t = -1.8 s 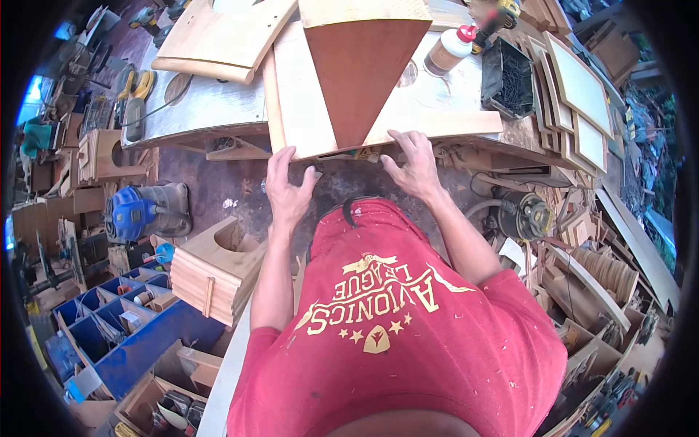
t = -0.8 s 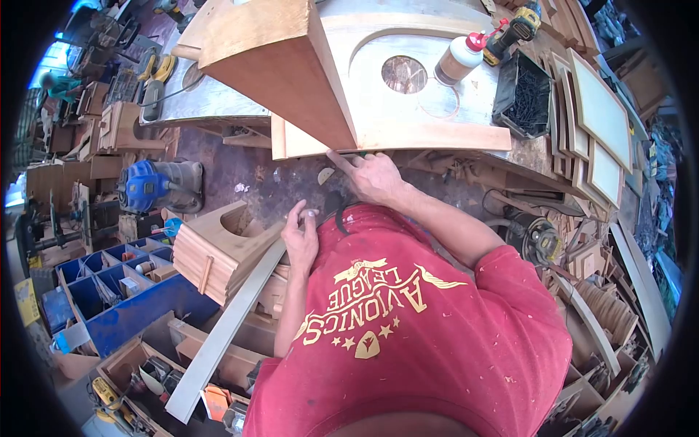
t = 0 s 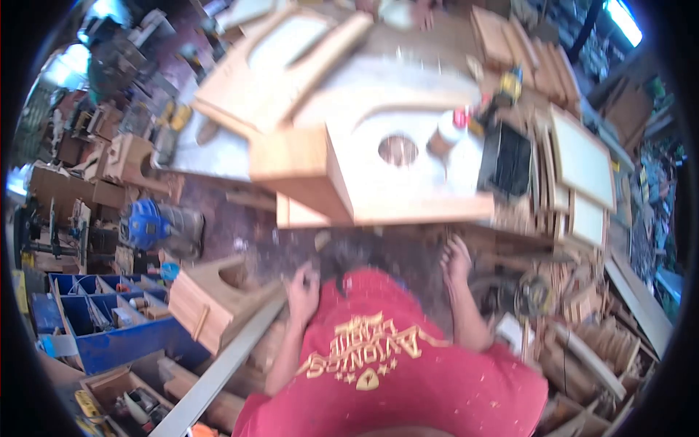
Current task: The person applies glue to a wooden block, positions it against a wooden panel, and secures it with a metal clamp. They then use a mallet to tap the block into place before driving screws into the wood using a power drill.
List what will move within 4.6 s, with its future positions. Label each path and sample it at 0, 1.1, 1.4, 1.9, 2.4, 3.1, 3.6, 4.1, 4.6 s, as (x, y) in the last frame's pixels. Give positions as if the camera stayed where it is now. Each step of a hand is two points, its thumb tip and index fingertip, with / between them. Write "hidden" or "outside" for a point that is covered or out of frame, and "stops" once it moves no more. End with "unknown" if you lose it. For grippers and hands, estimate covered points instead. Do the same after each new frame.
left hand: (315, 275)/(310, 264) (225, 260)/(228, 253) (152, 275)/(160, 259) (106, 252)/(112, 229) (99, 206)/(104, 200) (102, 186)/(108, 183) (108, 159)/(113, 158) (129, 126)/(132, 126) (153, 80)/(156, 79)
right hand: (449, 243)/(454, 234) (297, 250)/(307, 259) (172, 282)/(179, 282) (128, 249)/(137, 245) (119, 178)/(121, 175) (146, 154)/(151, 154) (161, 143)/(168, 140) (177, 131)/(183, 129) (164, 154)/(168, 156)

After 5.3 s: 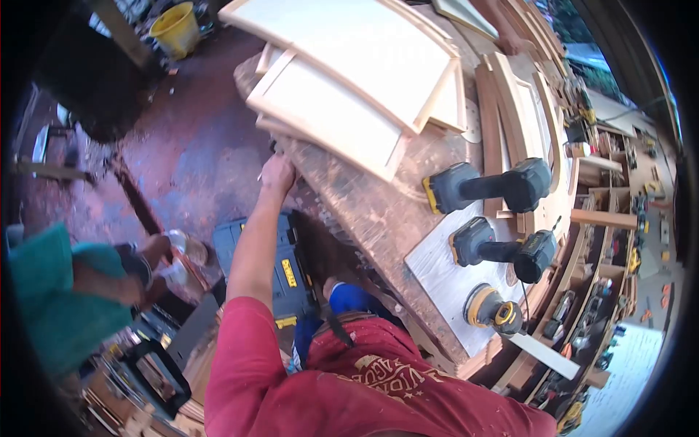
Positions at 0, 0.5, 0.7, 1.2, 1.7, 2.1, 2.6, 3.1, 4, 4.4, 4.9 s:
metal bar clamp with red handle: hidden (267, 189) (250, 216) outside outside (558, 415) (524, 410) outside outside outside (538, 418)
left hand: (291, 163)/(289, 158) (255, 198)/(251, 189) (231, 231)/(223, 219) unknown
right hand: (428, 345)/(425, 347) (408, 355)/(407, 353) (401, 361)/(398, 357) (387, 399)/(387, 392) (443, 415)/(444, 407) (494, 394)/(497, 377) (529, 410)/(530, 393) (489, 432)/(476, 422) (478, 436)/outside (533, 436)/(519, 430) (567, 415)/(571, 401)

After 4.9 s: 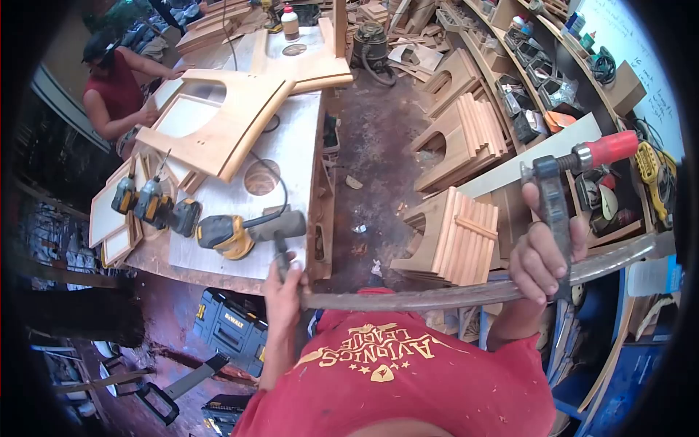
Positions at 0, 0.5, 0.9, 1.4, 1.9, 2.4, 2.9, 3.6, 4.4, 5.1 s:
metal bar clamp with red handle: (464, 297) (502, 180) (454, 65) (417, 4) outside outside outside outside outside outside
left hand: (296, 262)/(295, 260) (368, 166)/(372, 180) (377, 111)/(381, 116) (367, 63)/(367, 67) (351, 57)/(347, 62) (344, 58)/(343, 63) (342, 56)/(341, 63) (342, 55)/(341, 63) (343, 57)/(342, 64) (344, 62)/(342, 65)
right hand: (574, 215)/(517, 182) (550, 84)/(506, 74) outside outside outside outside outside outside outside outside

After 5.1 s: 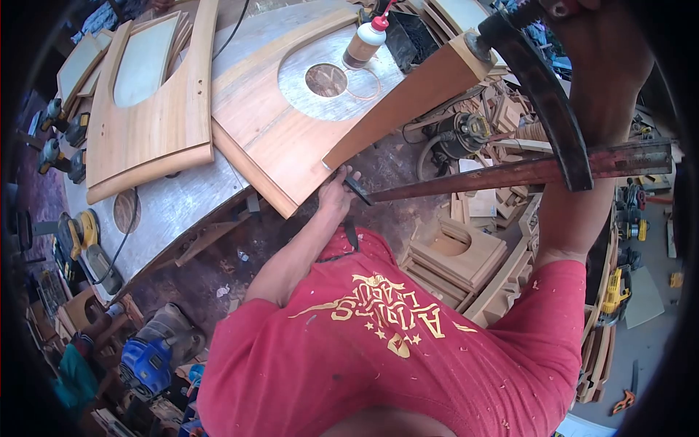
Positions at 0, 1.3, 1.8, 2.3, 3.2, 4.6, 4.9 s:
metal bar clamp with red handle: (508, 175) (502, 178) (506, 178) (506, 177) (514, 184) (558, 175) (555, 173)
left hand: (342, 167)/(341, 163) (340, 170)/(339, 162) (333, 178)/(328, 168) (340, 175)/(341, 164) (341, 169)/(342, 165) (345, 164)/(338, 151) (345, 165)/(335, 147)

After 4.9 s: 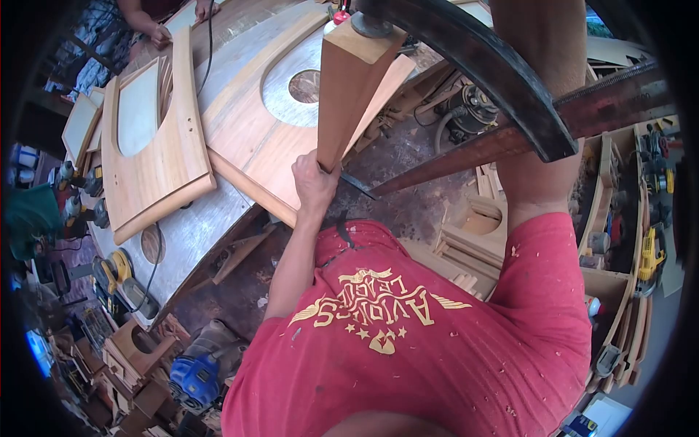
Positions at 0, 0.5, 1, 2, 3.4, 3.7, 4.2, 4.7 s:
metal bar clamp with red handle: (497, 143) (440, 135) (444, 142) (472, 168) (444, 176) (450, 166) (515, 155) (448, 174)
left hand: (338, 167)/(324, 152) (333, 175)/(314, 151) (332, 172)/(320, 156) (335, 171)/(305, 146) (481, 192)/(463, 163) (463, 186)/(446, 153) (435, 189)/(423, 155) (448, 202)/(407, 149)

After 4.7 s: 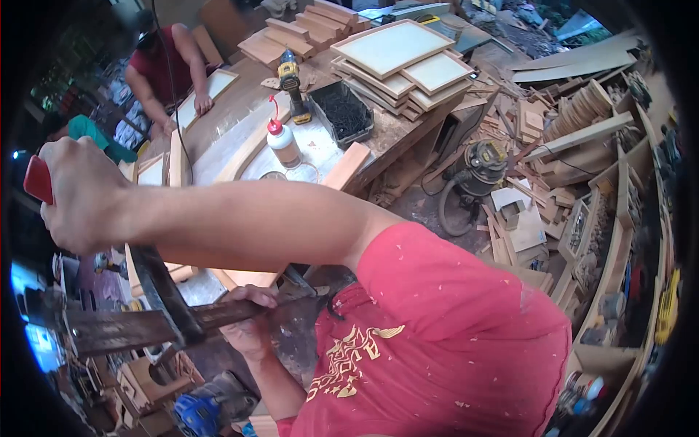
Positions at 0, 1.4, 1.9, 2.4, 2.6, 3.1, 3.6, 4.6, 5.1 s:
metal bar clamp with red handle: (197, 320) (193, 324) (120, 383) (120, 359) (157, 344) (211, 329) (226, 321) (261, 270) (261, 270)
left hand: (249, 331)/(240, 285) (187, 285)/(149, 262) (259, 290)/(227, 288) (250, 294)/(227, 286) (244, 294)/(220, 289) (254, 338)/(225, 326) (291, 301)/(248, 323) (323, 335)/(313, 339) (322, 293)/(319, 297)
right hand: (59, 207)/(60, 194) (55, 221)/(59, 215) (75, 237)/(81, 220) (79, 209)/(78, 201) (101, 180)/(95, 176) (114, 223)/(102, 203) (157, 235)/(145, 218) (338, 267)/(335, 260) (318, 252)/(309, 232)

